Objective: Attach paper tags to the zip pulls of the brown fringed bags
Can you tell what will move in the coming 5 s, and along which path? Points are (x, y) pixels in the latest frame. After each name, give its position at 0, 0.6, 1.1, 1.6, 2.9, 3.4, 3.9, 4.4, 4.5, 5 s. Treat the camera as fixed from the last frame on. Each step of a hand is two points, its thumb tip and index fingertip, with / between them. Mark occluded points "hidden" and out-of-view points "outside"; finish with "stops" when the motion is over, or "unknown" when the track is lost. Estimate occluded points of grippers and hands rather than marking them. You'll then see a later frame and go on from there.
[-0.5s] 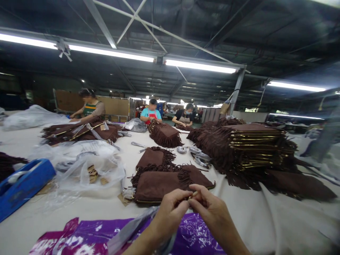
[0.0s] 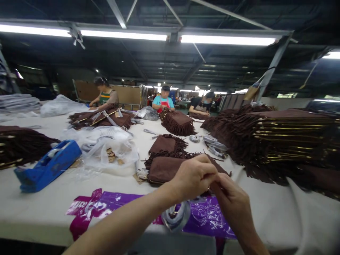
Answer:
brown fringed bag: (178, 172) (187, 172) (188, 169) (189, 169) (186, 167) (186, 167) (185, 166) (185, 163) stops
coiled strap in plastic wrap: (176, 215) (164, 196) stops
left hand: (218, 176)/(216, 184) (173, 173)/(170, 177) (171, 159)/(169, 164) (165, 166)/(170, 162) (162, 169)/(164, 167) (162, 170)/(165, 168) (162, 166)/(162, 169) (168, 171)/(167, 172) (169, 174)/(168, 175) (168, 171)/(167, 173)
right hand: (210, 183)/(207, 183) (214, 183)/(215, 189) (185, 183)/(182, 187) (166, 172)/(169, 177) (167, 170)/(170, 175) (165, 170)/(168, 175) (171, 165)/(171, 167) (172, 160)/(172, 161) (171, 161)/(171, 161) (173, 161)/(171, 164)

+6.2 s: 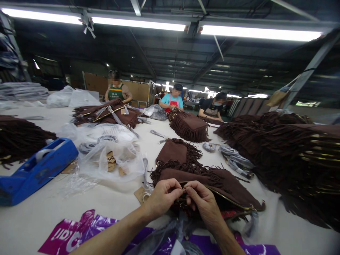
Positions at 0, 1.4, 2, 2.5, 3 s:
brown fringed bag: (210, 190) (202, 194) (200, 189) (199, 185) (196, 185)
coiled strap in plastic wrap: (180, 247) hidden (195, 206) (200, 200) hidden
left hand: (183, 191)/(181, 195) (171, 193)/(178, 187) (170, 185)/(175, 191) (171, 187)/(174, 195) (171, 196)/(173, 204)

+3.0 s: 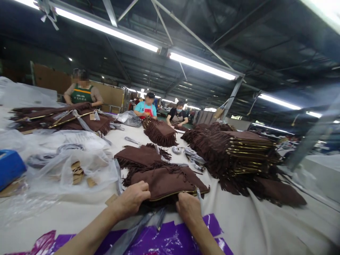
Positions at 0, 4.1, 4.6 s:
brown fringed bag: (166, 183) (58, 113) (58, 113)
brown fringed bag: hidden (150, 141) (166, 171)
left hand: (145, 196)/(146, 203) (154, 124)/(149, 128) (161, 137)/(153, 144)

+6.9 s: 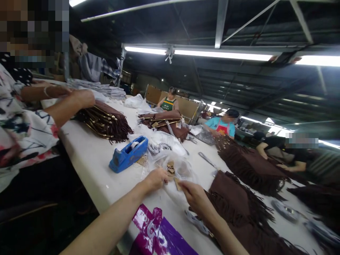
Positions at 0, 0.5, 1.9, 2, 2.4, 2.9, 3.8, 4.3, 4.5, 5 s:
brown fringed bag: (250, 234) (250, 234) (250, 234) (250, 234) (250, 234) (255, 251) outside outside outside (255, 252)
brown paper tag with string: (178, 184) (171, 176) hidden hidden hidden hidden hidden hidden hidden hidden
right hand: (182, 187)/(179, 191) (180, 178)/(179, 181) unknown

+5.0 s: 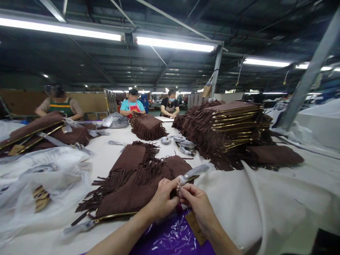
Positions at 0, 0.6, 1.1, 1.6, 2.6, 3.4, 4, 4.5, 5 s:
brown paper tag with string: (196, 227) (187, 215) (187, 213) (185, 211) (184, 207) (183, 208) (184, 206) (183, 207) (180, 204)
left hand: (177, 200)/(183, 184) (171, 193)/(184, 181) (170, 191)/(179, 174) (166, 190)/(173, 182) (166, 186)/(169, 186) (164, 181)/(165, 171) (173, 189)/(175, 193) (172, 188)/(173, 192) (171, 187)/(172, 188)
right hand: (179, 188)/(180, 194) (182, 194)/(181, 200) (179, 188)/(178, 194) (175, 185)/(174, 191) (173, 186)/(172, 191) (171, 183)/(172, 187) (172, 178)/(175, 183) (173, 184)/(177, 174) (174, 185)/(173, 177)

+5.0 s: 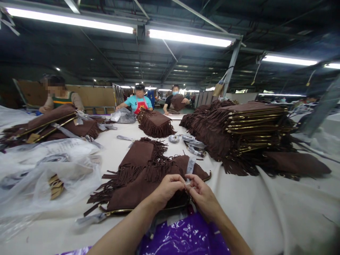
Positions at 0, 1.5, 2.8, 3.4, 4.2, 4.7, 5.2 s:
brown fringed bag: (140, 193) (142, 191) (150, 189) stops
brown paper tag with string: (193, 207) hidden hidden hidden hidden (185, 229) (185, 229)
left hand: (184, 188)/(185, 190) (184, 188)/(188, 191) outside/(0, 218) unknown
right hand: (186, 186)/(184, 178) (196, 192)/(188, 178) (81, 236)/(83, 239) outside (12, 214)/(20, 217) unknown

